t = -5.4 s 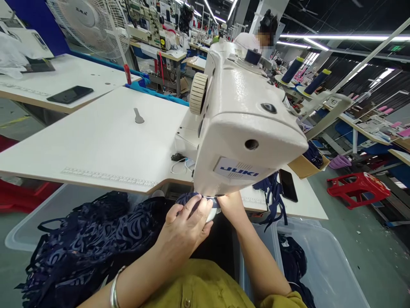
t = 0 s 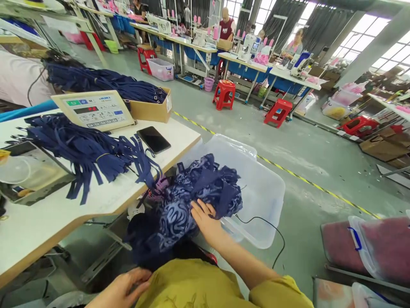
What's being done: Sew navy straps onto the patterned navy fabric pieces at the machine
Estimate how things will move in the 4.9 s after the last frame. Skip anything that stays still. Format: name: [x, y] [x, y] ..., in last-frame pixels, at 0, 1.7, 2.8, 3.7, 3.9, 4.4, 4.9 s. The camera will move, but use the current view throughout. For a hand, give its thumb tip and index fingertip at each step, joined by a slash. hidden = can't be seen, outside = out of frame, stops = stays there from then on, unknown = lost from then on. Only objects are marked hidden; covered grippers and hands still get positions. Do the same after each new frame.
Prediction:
bundle of patterned navy fabric pieces: [189, 204] [198, 198] [198, 199] [194, 199] [192, 201] [194, 194] [192, 205]
right hand: [197, 218]/[189, 212] [234, 199]/[237, 190] [216, 206]/[207, 200] [210, 199]/[213, 200] [205, 188]/[205, 178] [209, 200]/[202, 202] [222, 194]/[217, 186]

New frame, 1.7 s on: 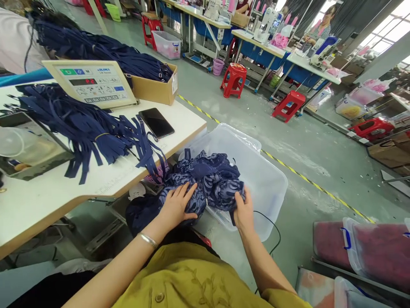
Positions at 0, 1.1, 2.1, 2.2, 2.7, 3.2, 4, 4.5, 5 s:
bundle of patterned navy fabric pieces: [199, 188] [199, 190] [194, 189] [193, 191] [195, 185] [192, 194] [202, 201] [201, 188] [201, 197]
left hand: [197, 212]/[197, 185] [182, 207]/[191, 189] [186, 205]/[186, 200] [182, 207]/[188, 205] [190, 207]/[197, 191] [167, 197]/[163, 204] [212, 181]/[203, 178] [206, 202]/[197, 202] [203, 200]/[187, 197]
right hand: [236, 193]/[239, 184] [217, 199]/[208, 192] [212, 191]/[214, 192] [207, 179]/[207, 169] [211, 192]/[203, 193] [224, 187]/[219, 179] [233, 221]/[227, 232] unknown

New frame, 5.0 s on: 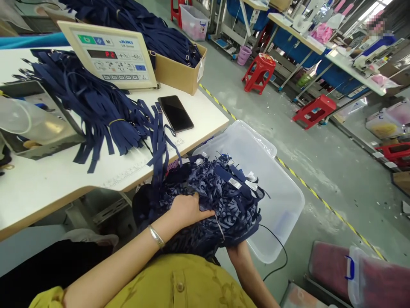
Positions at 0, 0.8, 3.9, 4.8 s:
bundle of patterned navy fabric pieces: [211, 204] [200, 207] [193, 180] [182, 188]
left hand: [214, 211]/[196, 201] [208, 225]/[200, 211] [193, 164]/[189, 156] [151, 194]/[157, 187]
right hand: [239, 226]/[221, 217] [235, 218]/[226, 222] [212, 173]/[208, 164] [209, 170]/[206, 174]

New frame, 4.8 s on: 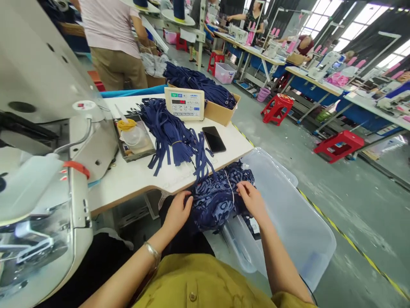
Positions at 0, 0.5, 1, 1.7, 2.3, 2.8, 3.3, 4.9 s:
bundle of patterned navy fabric pieces: [218, 197] [228, 191] [229, 195] [246, 199] [246, 199] [238, 193] [226, 191] [222, 189]
orange thread snips: hidden hidden hidden [207, 203] [216, 195] [238, 199] hidden [206, 206]
left hand: [192, 198]/[195, 193] [220, 216]/[229, 194] [208, 198]/[205, 187] [207, 198]/[203, 199] [202, 197]/[198, 198] [229, 187]/[236, 185] [231, 182]/[231, 177] [212, 196]/[203, 196]
right hand: [240, 185]/[235, 189] [241, 208]/[235, 211] [251, 216]/[246, 220] [227, 217]/[216, 223] [225, 200]/[215, 196] [239, 203]/[230, 202] [239, 178]/[237, 185] [248, 192]/[239, 186]

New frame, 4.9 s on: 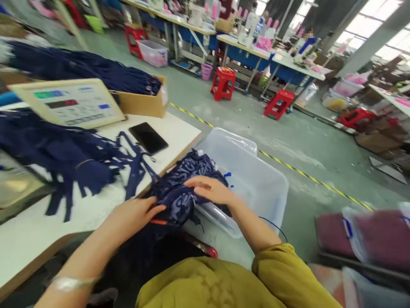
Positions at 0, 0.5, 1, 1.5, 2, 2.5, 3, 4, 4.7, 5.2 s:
bundle of patterned navy fabric pieces: [183, 190] [187, 197] stops
patterned navy fabric piece: hidden [224, 200] [248, 185] [271, 160] outside outside outside outside outside hidden
orange thread snips: [158, 222] hidden hidden hidden [104, 238] [104, 238] [104, 238] [104, 238] [104, 238] hidden
loose navy straps: [137, 167] [137, 167] [137, 167] [137, 167] [137, 167] [117, 201] [113, 174] outside stops
right hand: [196, 188]/[187, 184] [223, 194]/[224, 191] [250, 177]/[248, 178] [289, 149]/[282, 142] [159, 283]/[152, 287] [114, 212]/[116, 184] [98, 195]/[110, 195] outside unknown

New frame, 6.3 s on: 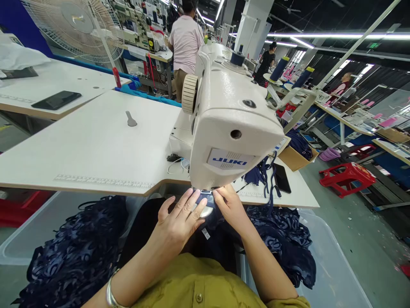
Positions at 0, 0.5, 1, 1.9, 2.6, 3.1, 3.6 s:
left hand: [202, 216]/[208, 201] [202, 216]/[207, 201] [201, 217]/[201, 201] [192, 218]/[196, 213] [195, 222]/[209, 211] [188, 215]/[208, 202] [186, 218]/[205, 201]
right hand: [215, 193]/[209, 197] [215, 192]/[210, 198] [213, 191]/[211, 200] [223, 210]/[223, 210] [216, 195]/[217, 195] [215, 190]/[217, 190] [212, 191]/[213, 190]

